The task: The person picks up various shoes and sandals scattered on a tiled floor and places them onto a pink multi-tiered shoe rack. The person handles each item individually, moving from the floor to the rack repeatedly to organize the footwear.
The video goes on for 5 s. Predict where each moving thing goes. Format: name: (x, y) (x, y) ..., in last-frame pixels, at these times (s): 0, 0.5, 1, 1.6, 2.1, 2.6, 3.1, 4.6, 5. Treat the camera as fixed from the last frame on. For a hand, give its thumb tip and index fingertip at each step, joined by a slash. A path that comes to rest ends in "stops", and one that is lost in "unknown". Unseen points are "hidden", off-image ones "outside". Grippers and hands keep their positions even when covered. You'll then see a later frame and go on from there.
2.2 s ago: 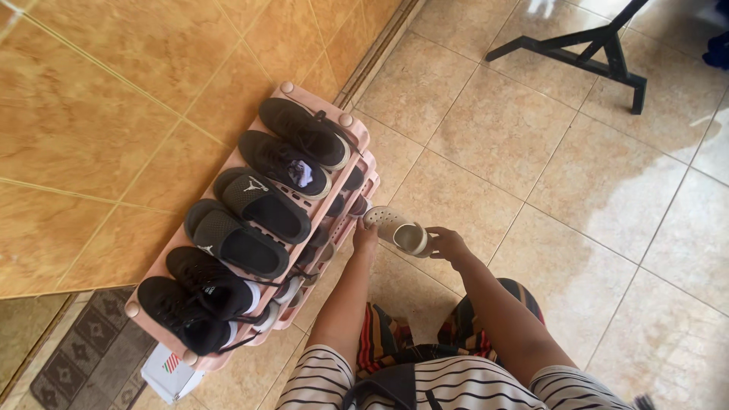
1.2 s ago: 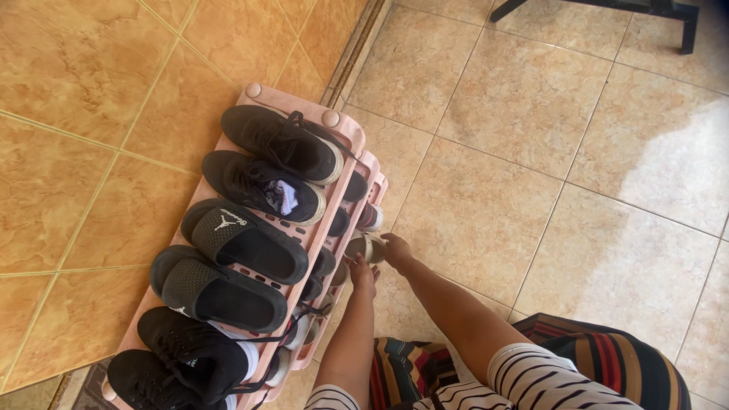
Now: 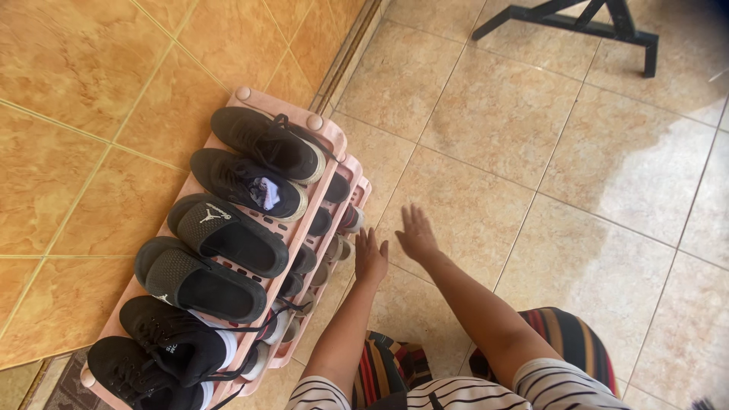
left hand: (387, 241)/(370, 226) (344, 271)/(312, 241) (259, 379)/(179, 325) outside outside unknown
right hand: (396, 232)/(405, 206) (393, 237)/(413, 199) (390, 290)/(427, 204) outside outside outside outside outside outside

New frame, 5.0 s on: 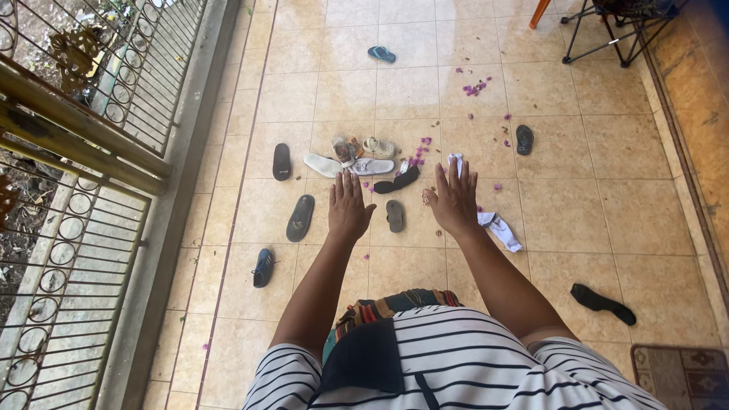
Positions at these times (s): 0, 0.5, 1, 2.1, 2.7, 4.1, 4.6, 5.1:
left hand: (375, 209)/(354, 177) (358, 129)/(343, 97) (357, 79)/(349, 51) (351, 31)/(355, 7) (361, 87)/(368, 70) (373, 124)/(370, 130) (372, 118)/(372, 124) (365, 102)/(365, 106)
right hand: (425, 193)/(439, 167) (402, 125)/(417, 102) (395, 79)/(409, 60) (393, 70)/(411, 63) (384, 95)/(398, 86) (373, 131)/(386, 127) (392, 131)/(405, 133) (390, 127)/(399, 130)

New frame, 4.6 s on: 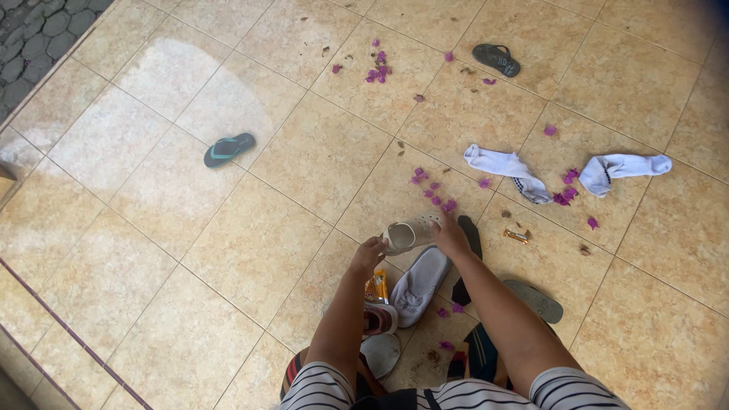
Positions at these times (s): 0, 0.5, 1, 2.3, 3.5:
beige perforated clog: (412, 233) (446, 249) (552, 296) outside outside
left hand: (386, 235)/(388, 238) (404, 251)/(394, 248) (472, 296)/(466, 271) outside outside
right hand: (428, 219)/(439, 202) (484, 235)/(491, 222) (621, 296)/(642, 275) outside outside

